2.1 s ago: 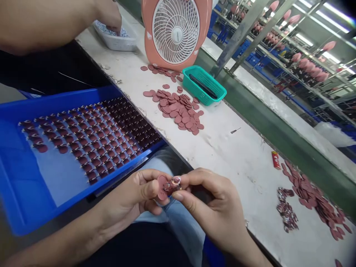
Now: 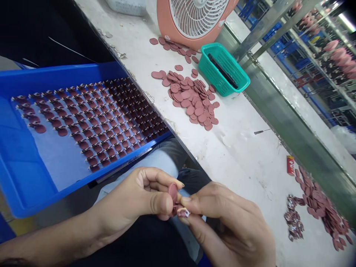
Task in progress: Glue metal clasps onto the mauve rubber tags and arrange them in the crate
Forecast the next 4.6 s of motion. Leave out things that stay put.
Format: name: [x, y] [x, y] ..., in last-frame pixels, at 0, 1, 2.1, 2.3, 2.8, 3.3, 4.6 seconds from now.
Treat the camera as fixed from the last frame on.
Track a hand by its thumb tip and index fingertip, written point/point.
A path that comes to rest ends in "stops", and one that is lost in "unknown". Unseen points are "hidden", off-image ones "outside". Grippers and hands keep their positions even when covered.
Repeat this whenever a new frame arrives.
mauve rubber tag: [173, 195] [163, 210] [157, 199] [154, 201] [158, 198] [159, 198] [149, 143]
metal clasp: [181, 211] [173, 215] [167, 203] [167, 201] [166, 202] [166, 200] [142, 154]
left hand: [184, 207]/[181, 191] [170, 203]/[172, 198] [163, 192]/[170, 190] [161, 191]/[170, 190] [163, 193]/[170, 190] [166, 190]/[167, 192] [157, 159]/[147, 156]
right hand: [183, 213]/[180, 216] [175, 222]/[168, 211] [170, 207]/[163, 205] [170, 206]/[162, 203] [168, 207]/[164, 205] [169, 205]/[164, 204] [154, 163]/[146, 146]

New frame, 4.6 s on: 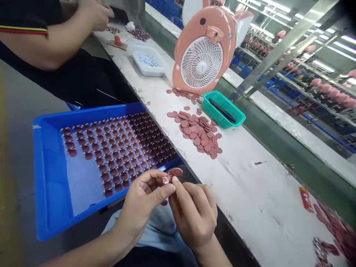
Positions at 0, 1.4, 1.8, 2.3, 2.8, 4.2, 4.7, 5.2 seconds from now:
mauve rubber tag: [175, 172] hidden [77, 159] stops
translucent glue bottle: [247, 167] [247, 167] [239, 165] [249, 174] [247, 189] hidden hidden hidden
left hand: [178, 184]/[168, 181] [112, 138]/[111, 139] [189, 130]/[191, 129] [197, 125]/[197, 126] [234, 180]/[220, 186] [214, 208]/[210, 196] stops
right hand: [174, 187]/[171, 173] [232, 187]/[250, 180] [231, 160]/[232, 161] [240, 171]/[237, 169] [223, 183]/[228, 180] unknown

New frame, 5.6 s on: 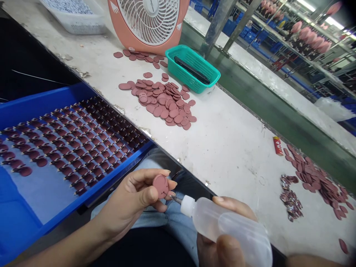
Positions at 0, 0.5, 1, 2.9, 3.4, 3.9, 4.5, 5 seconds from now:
translucent glue bottle: [229, 229] [233, 224] [229, 217] [215, 126] stops
mauve rubber tag: [161, 185] [161, 185] [161, 185] hidden [175, 110] [146, 124] [107, 142] [127, 140]
right hand: [222, 235]/[214, 203] [231, 226]/[219, 199] [233, 224]/[219, 194] [286, 128]/[278, 122] unknown

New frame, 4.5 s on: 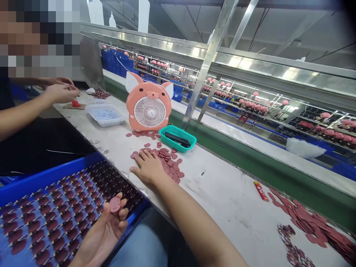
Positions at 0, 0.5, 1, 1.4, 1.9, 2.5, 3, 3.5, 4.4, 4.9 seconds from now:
mauve rubber tag: [115, 205] [130, 202] [137, 202] [164, 191] [167, 190] [172, 189] [151, 249] [151, 259] [152, 257] outside
metal clasp: hidden hidden hidden hidden hidden [214, 137] [170, 236] [162, 254] [157, 262] outside
left hand: [116, 200]/[117, 194] [127, 204]/[132, 193] [137, 202]/[139, 193] [163, 190]/[163, 184] unknown
right hand: [129, 169]/[133, 156] [153, 169]/[160, 157] [154, 178]/[160, 165] [232, 149]/[226, 146] [195, 136]/[197, 134] [210, 132]/[211, 132] [172, 241]/[172, 233] [162, 265]/[160, 258] outside/[156, 266] outside

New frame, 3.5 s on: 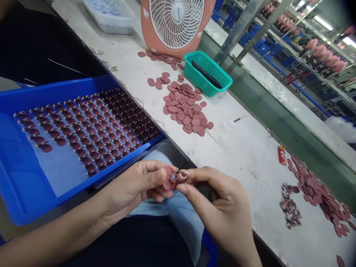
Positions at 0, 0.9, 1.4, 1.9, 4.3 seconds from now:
mauve rubber tag: [168, 178] [169, 176] [164, 185] [163, 184] hidden
metal clasp: [180, 177] [175, 181] [170, 204] [169, 199] hidden
left hand: [172, 171]/[174, 178] [173, 170]/[175, 177] [168, 187]/[172, 183] [165, 183]/[171, 187] [125, 141]/[133, 142]
right hand: [179, 184]/[179, 180] [176, 187]/[174, 184] [172, 204]/[164, 198] unknown

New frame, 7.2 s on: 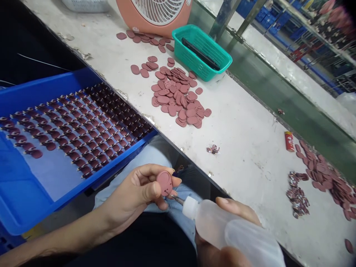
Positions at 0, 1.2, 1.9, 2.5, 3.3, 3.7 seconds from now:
translucent glue bottle: hidden [240, 235] [233, 221] [260, 158] stops
mauve rubber tag: [165, 183] [163, 183] [163, 182] [164, 176] [164, 174] [167, 185]
metal clasp: [213, 150] [213, 150] [213, 150] [213, 150] [200, 169] [193, 186]
left hand: [165, 186]/[171, 173] [165, 185]/[170, 173] [166, 184]/[170, 173] [166, 172]/[170, 165] [170, 167]/[173, 166] [168, 175]/[174, 182]

